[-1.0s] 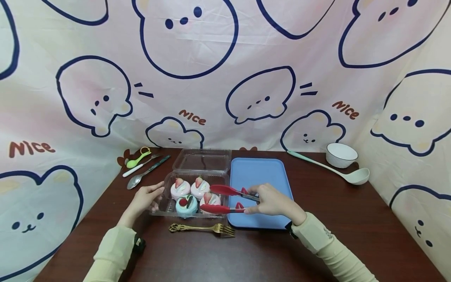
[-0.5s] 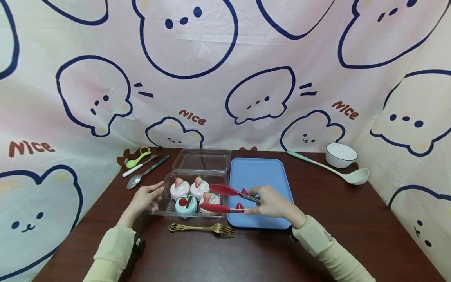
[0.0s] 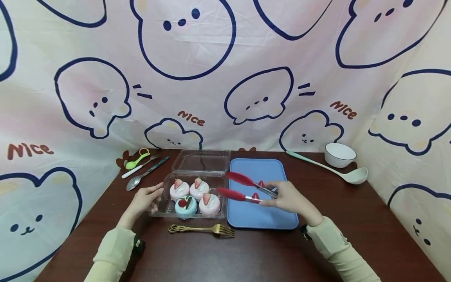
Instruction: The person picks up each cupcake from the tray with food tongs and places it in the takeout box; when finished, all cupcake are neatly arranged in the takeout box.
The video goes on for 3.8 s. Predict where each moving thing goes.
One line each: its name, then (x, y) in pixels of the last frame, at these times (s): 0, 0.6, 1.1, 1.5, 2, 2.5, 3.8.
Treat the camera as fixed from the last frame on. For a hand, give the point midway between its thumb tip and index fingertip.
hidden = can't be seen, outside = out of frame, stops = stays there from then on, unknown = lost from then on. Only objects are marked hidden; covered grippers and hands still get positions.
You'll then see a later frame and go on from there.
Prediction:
red food tongs: (255, 192) (298, 180) (311, 183) (313, 186) (310, 187) (310, 190) (312, 196)
right hand: (256, 196) (299, 185) (311, 188) (311, 195) (307, 195) (306, 198) (319, 197)

